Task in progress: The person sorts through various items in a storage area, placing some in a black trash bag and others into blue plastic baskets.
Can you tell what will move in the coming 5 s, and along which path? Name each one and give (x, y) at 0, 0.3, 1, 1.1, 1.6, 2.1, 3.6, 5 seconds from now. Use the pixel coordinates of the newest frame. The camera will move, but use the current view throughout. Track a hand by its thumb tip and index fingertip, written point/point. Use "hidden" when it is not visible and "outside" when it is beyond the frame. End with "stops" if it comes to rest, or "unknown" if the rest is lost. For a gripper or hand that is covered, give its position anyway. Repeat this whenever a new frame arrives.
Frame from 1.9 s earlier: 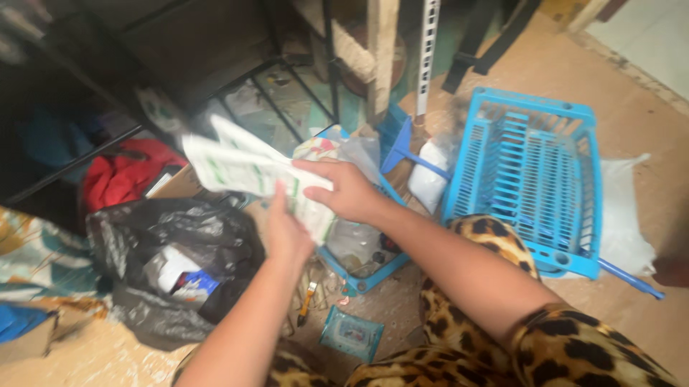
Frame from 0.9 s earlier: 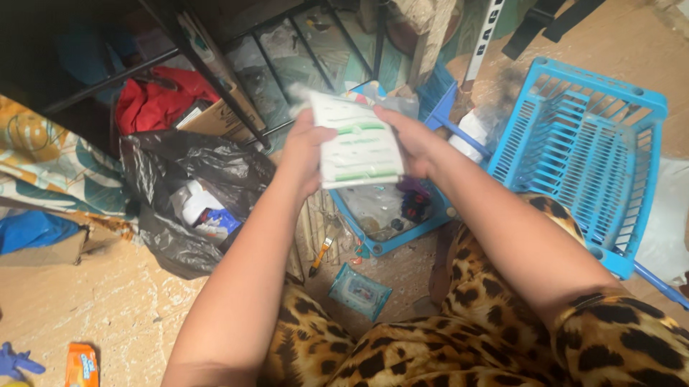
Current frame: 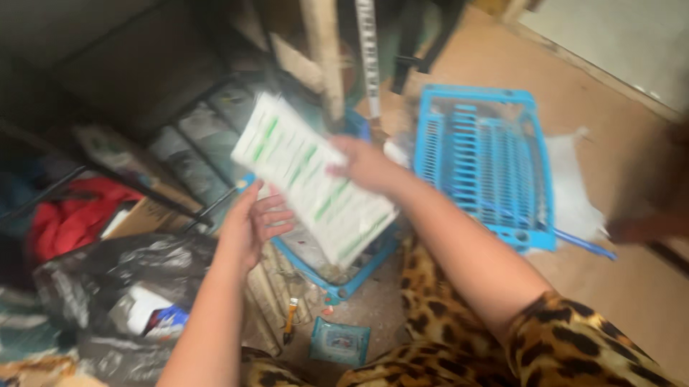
white paper bags with green print: (312, 181) (460, 137) (507, 138) (514, 138) stops
frosted translucent plastic bag: (319, 162) (319, 162) (319, 162) (315, 159) (287, 140) (258, 151) (326, 154) (504, 179)
left hand: (257, 191)/(268, 182) (270, 200)/(276, 197) (295, 253)/(290, 255) (291, 251)/(284, 255) (287, 224)/(289, 226) (262, 212)/(264, 210) (262, 173)/(276, 167) (308, 275)/(305, 272)
right hand: (324, 170)/(316, 144) (481, 136)/(482, 125) (344, 164)/(353, 144) (334, 166)/(348, 139) (312, 139)/(307, 140) (314, 133)/(307, 129) (404, 158)/(389, 148) (560, 183)/(558, 186)

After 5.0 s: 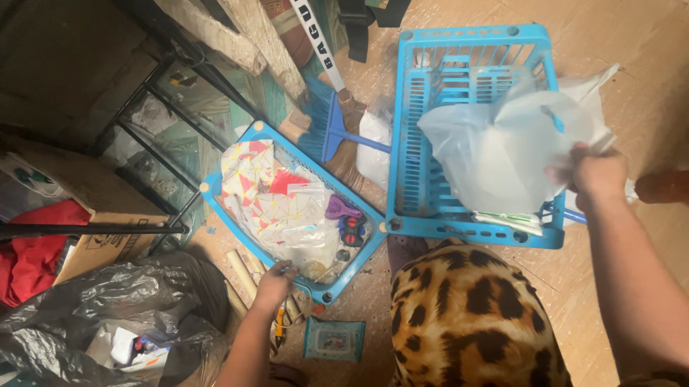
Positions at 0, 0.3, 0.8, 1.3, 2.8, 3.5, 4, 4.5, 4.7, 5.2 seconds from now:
frosted translucent plastic bag: (508, 151) (541, 146) (538, 131) (295, 204) (489, 135) stops
pink geometric patterned paper: (253, 177) (253, 177) (253, 177) (253, 177) (253, 177) (253, 177) (231, 174) (241, 177) (235, 173) (121, 234)
red packet in clear wrap: (286, 182) (286, 182) (286, 182) (286, 182) (286, 182) (288, 180) (288, 179) (293, 180) (289, 177) (247, 145)
left hand: (296, 269)/(293, 263) (295, 269)/(293, 264) (317, 226)/(316, 218) (274, 236)/(302, 227) (297, 242)/(284, 237) (305, 235)/(291, 231) (299, 239)/(288, 232) (267, 231)/(258, 226) (264, 232)/(258, 226) (201, 220)/(163, 208)
right hand: (579, 147)/(576, 149) (587, 176)/(592, 168) (566, 158)/(560, 139) (319, 172)/(319, 172) (383, 176)/(374, 155) (277, 169)/(279, 152) (265, 153)/(274, 150) (271, 157)/(284, 151) (269, 157)/(278, 156) (229, 161)/(226, 159)

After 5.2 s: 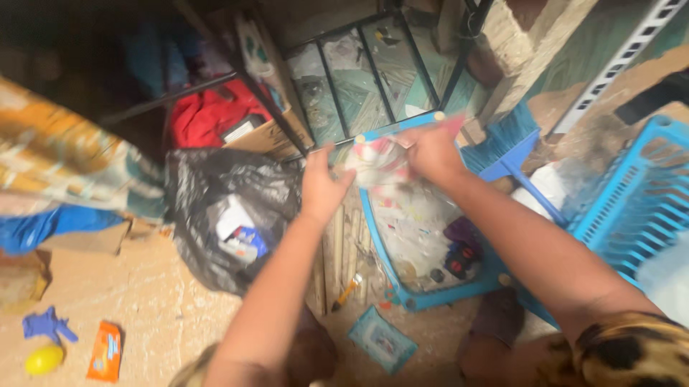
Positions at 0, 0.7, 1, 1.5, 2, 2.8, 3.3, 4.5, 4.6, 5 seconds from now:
pink geometric patterned paper: (375, 161) (367, 268) (341, 236) (301, 183) (317, 188) (338, 183) (346, 186) (342, 192) (342, 197) (336, 261)
red packet in clear wrap: (436, 134) (404, 250) (396, 223) (447, 103) (419, 151) (367, 218) (380, 222) (376, 224) (381, 228) (396, 251)
left hand: (355, 173)/(333, 143) (389, 213)/(384, 204) (377, 206)/(371, 197) (307, 153)/(309, 162) (319, 155)/(330, 144) (325, 155)/(352, 151) (335, 158)/(353, 144) (330, 162)/(350, 141) (298, 163)/(353, 143) (303, 172)/(386, 173)
right hand: (407, 138)/(404, 134) (389, 224)/(385, 205) (409, 219)/(412, 164) (442, 167)/(445, 162) (468, 153)/(455, 137) (393, 202)/(406, 192) (398, 191)/(405, 183) (397, 195)/(410, 201) (400, 195)/(413, 196) (398, 214)/(402, 213)

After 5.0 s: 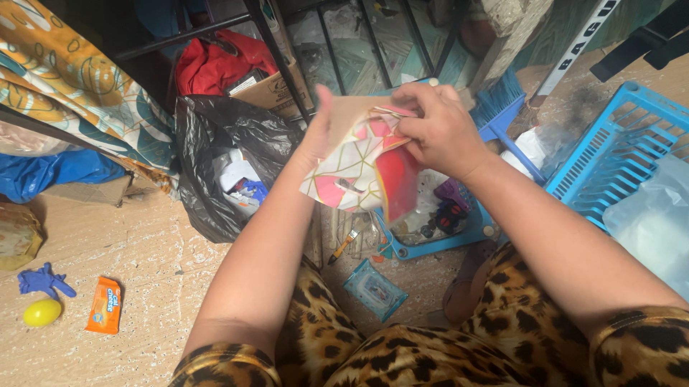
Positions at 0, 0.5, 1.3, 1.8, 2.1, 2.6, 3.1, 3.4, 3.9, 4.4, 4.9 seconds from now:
pink geometric patterned paper: (350, 167) (361, 176) (367, 113) outside outside hidden hidden hidden hidden hidden hidden
red packet in clear wrap: (398, 177) (405, 178) (408, 139) (687, 153) (643, 229) stops
smaller pink geometric patterned paper: (387, 152) (387, 152) (387, 152) (387, 152) (387, 152) (387, 152) (389, 156) (374, 163) (358, 176) (363, 176) (356, 158)
white plastic carrier bag: (423, 204) (423, 204) (423, 204) (423, 204) (423, 204) (423, 204) (423, 204) (423, 204) (409, 192) (407, 190) (406, 199)
left hand: (320, 89)/(391, 102) (362, 137)/(387, 124) (340, 116)/(350, 104) (332, 119)/(335, 116) (337, 131)/(338, 126) (379, 181)/(378, 180) (389, 148)/(365, 114) (353, 143)/(351, 141) (342, 179)/(344, 181) (355, 190)/(352, 179) (337, 165)/(339, 165)
right hand: (401, 137)/(406, 132) (411, 140)/(407, 136) (437, 112)/(441, 92) outside (683, 261)/outside (403, 139)/(395, 131) (385, 133)/(383, 131) (403, 143)/(402, 135) (418, 174)/(425, 181) (417, 169)/(433, 148) (425, 182)/(430, 174)

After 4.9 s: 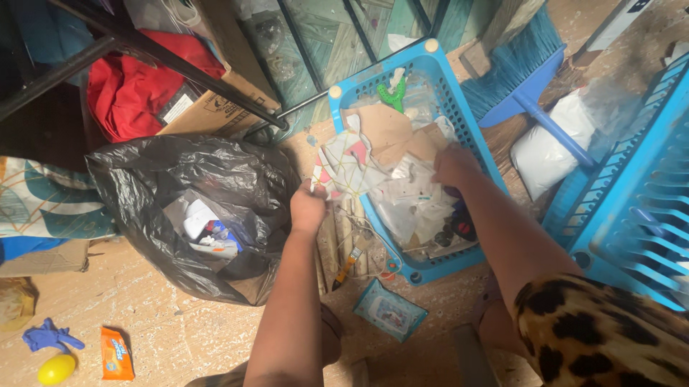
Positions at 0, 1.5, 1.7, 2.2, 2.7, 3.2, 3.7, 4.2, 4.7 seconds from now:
smaller pink geometric patterned paper: (347, 164) (331, 152) (321, 154) (327, 176) (307, 118) (328, 161) (347, 160) (308, 170) (290, 168)
white plastic carrier bag: (411, 202) (405, 206) (389, 200) (418, 224) (443, 284) (397, 235) (408, 239) (399, 267) (372, 312)
stack of brown paper bags: (418, 145) (406, 161) (395, 157) (422, 133) (405, 159) (402, 223) (380, 222) (406, 207) (451, 153)
left hand: (322, 187)/(324, 185) (314, 179)/(310, 174) (308, 179)/(305, 175) (311, 241)/(297, 175) (338, 179)/(306, 186) (337, 209)/(328, 210) (347, 219)/(338, 214) (332, 220)/(322, 217) (335, 225)/(315, 222)
right hand: (434, 184)/(439, 172) (412, 192)/(421, 167) (415, 193)/(427, 170) (450, 178)/(460, 153) (469, 203)/(462, 171) (473, 253)/(453, 195) (400, 244)/(396, 221) (449, 207)/(436, 192) (480, 199)/(469, 171)

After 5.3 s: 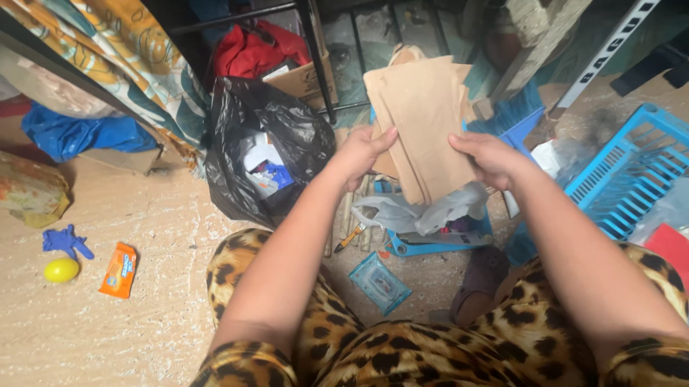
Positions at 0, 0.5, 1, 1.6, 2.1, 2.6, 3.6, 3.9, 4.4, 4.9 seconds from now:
smaller pink geometric patterned paper: hidden hidden hidden (345, 143) (341, 140) (338, 136) (395, 139) (476, 158) (535, 192) (669, 309)
white plastic carrier bag: (420, 212) (420, 212) (420, 212) (420, 212) (420, 212) (420, 212) (420, 212) (420, 212) (420, 212) (436, 218)
stack of brown paper bags: (422, 124) (414, 141) (385, 147) (402, 134) (423, 106) (418, 121) outside outside stops
left hand: (394, 134)/(403, 135) (374, 147)/(377, 148) (363, 158)/(356, 159) (372, 161)/(369, 155) (374, 125)/(390, 123) (366, 145)/(364, 145) (385, 146)/(397, 113) (452, 163)/(491, 108) (472, 163)/(493, 114) (419, 240)/(410, 217)
right hand: (450, 144)/(437, 146) (449, 160)/(436, 156) (423, 165)/(421, 157) (430, 153)/(433, 129) (439, 135)/(440, 127) (435, 156)/(442, 146) outside (587, 208)/(633, 148) (598, 174)/(597, 163) outside

